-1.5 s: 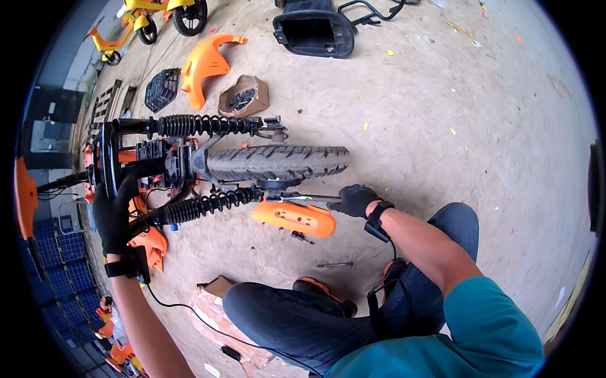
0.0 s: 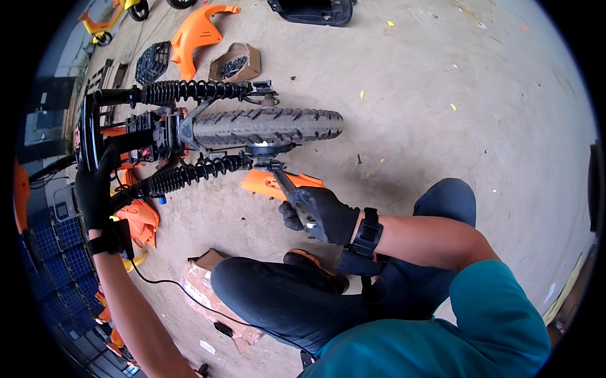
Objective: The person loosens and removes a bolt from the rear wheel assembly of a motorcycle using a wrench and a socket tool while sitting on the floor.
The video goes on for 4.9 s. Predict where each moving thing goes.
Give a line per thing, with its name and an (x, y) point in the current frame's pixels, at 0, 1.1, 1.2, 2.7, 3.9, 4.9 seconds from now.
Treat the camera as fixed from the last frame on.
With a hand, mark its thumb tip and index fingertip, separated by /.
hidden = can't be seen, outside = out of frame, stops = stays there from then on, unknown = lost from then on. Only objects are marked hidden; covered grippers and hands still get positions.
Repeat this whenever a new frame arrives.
large steel adjustable wrench: (289, 189) (218, 184) (219, 181) (325, 188) (323, 163) (318, 161)
left hand: (108, 153)/(105, 149) (110, 154)/(107, 149) (110, 151)/(107, 145) (116, 145)/(104, 161) (119, 135)/(106, 146) (109, 151)/(106, 145)
right hand: (290, 192)/(282, 197) (187, 183)/(195, 189) (185, 184)/(189, 188) (350, 202)/(351, 195) (350, 173)/(347, 165) (344, 169)/(340, 162)

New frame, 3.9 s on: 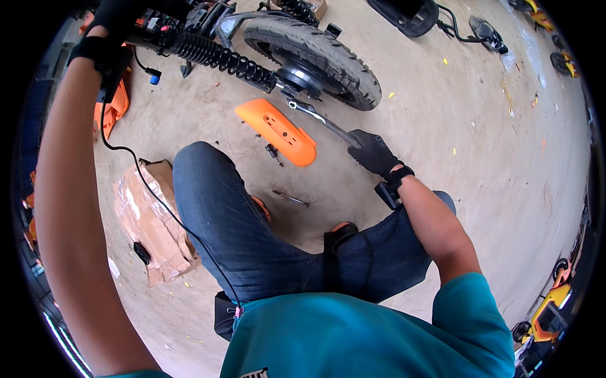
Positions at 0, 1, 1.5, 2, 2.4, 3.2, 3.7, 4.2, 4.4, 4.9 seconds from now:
large steel adjustable wrench: (331, 127) (324, 123) (316, 123) (313, 121) (319, 123) (314, 118) (309, 118) (318, 123) stops
left hand: outside outside outside outside outside outside outside (119, 3)/outside stops
right hand: (352, 148)/(351, 140) (343, 143)/(342, 136) (333, 137)/(335, 137) (333, 133)/(333, 134) (332, 137)/(340, 139) (323, 129)/(332, 129) (318, 130)/(326, 130) (321, 137)/(334, 146) (319, 136)/(333, 141) (329, 151)/(330, 145)

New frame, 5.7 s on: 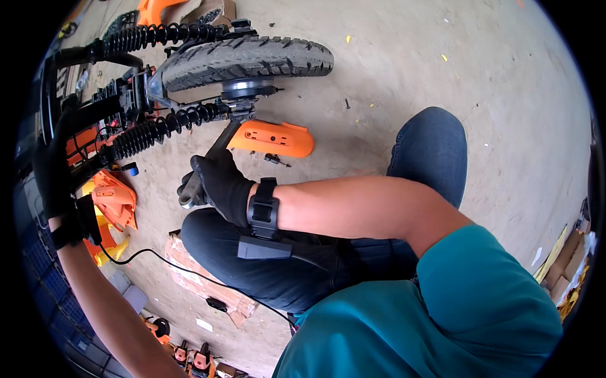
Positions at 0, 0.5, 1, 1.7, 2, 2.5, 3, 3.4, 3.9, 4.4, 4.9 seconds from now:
large steel adjustable wrench: (216, 151) (218, 151) (220, 164) (298, 136) (307, 117) (304, 110) (298, 107) (298, 109) (300, 108) (289, 109) (290, 108)
left hand: (56, 141)/(62, 112) (62, 137)/(65, 106) (58, 140)/(65, 110) (62, 120)/(63, 111) stops
right hand: (194, 157)/(194, 165) (196, 163)/(195, 173) (196, 193)/(201, 197) (323, 152)/(321, 138) (334, 135)/(331, 123) (327, 120)/(326, 114) (323, 112)/(325, 108) (324, 113)/(325, 111) (322, 113)/(325, 110) (311, 115)/(315, 111) (313, 114)/(316, 110)

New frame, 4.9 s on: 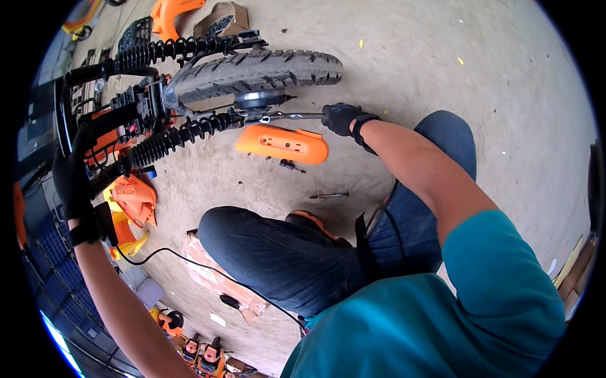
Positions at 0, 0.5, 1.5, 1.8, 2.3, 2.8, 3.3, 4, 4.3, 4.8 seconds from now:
large steel adjustable wrench: (301, 116) (298, 135) (211, 155) (216, 153) (220, 159) (234, 163) (267, 172) (322, 127) (319, 123) (314, 118)
left hand: (80, 139)/(81, 125) (73, 146)/(73, 137) (84, 141)/(84, 126) (85, 130)/(85, 127) (84, 129)/(83, 125) (88, 122)/(84, 129) (90, 119)/(82, 132) (92, 121)/(90, 114) (84, 135)/(82, 129) (82, 135)/(82, 130)
right hand: (325, 122)/(328, 117) (313, 155)/(324, 154) (189, 157)/(200, 164) (190, 158)/(196, 165) (193, 174)/(200, 180) (204, 184)/(210, 186) (270, 187)/(274, 183) (345, 131)/(349, 126) (344, 130)/(347, 125) (343, 126)/(345, 122)

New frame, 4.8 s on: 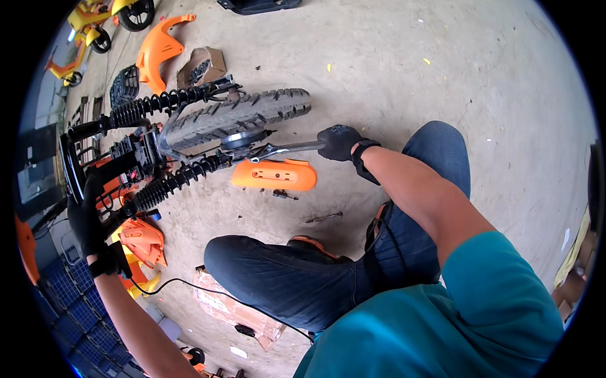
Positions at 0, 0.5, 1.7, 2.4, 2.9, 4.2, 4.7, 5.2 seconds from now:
large steel adjustable wrench: (296, 147) (294, 148) (296, 147) (291, 147) (268, 183) (215, 205) (266, 205) (291, 177)
left hand: (90, 183)/(88, 178) (89, 183)/(88, 179) (92, 178)/(89, 175) (90, 177)/(87, 176) (91, 178)/(89, 172) (94, 173)/(93, 163) unknown
right hand: (324, 151)/(326, 146) (321, 154)/(325, 149) (319, 149)/(326, 146) (313, 150)/(319, 146) (267, 191)/(267, 198) (195, 217)/(198, 226) (256, 223)/(266, 221) (293, 192)/(297, 190)

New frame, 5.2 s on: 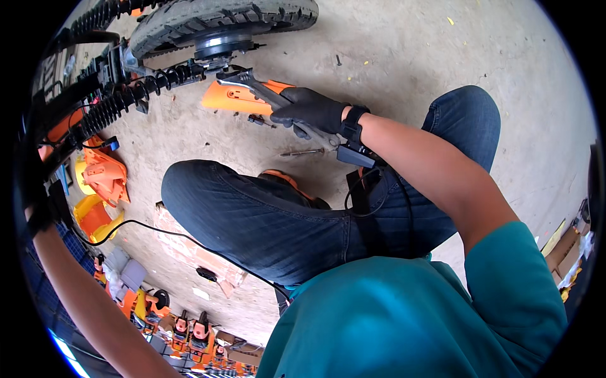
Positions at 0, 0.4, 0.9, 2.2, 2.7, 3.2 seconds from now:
large steel adjustable wrench: (274, 98) (272, 76) (276, 73) (277, 79) (207, 108) (173, 118)
right hand: (274, 116)/(278, 115) (290, 91)/(287, 78) (299, 88)/(299, 79) (291, 94)/(295, 95) (186, 118)/(185, 130) (141, 131)/(143, 141)

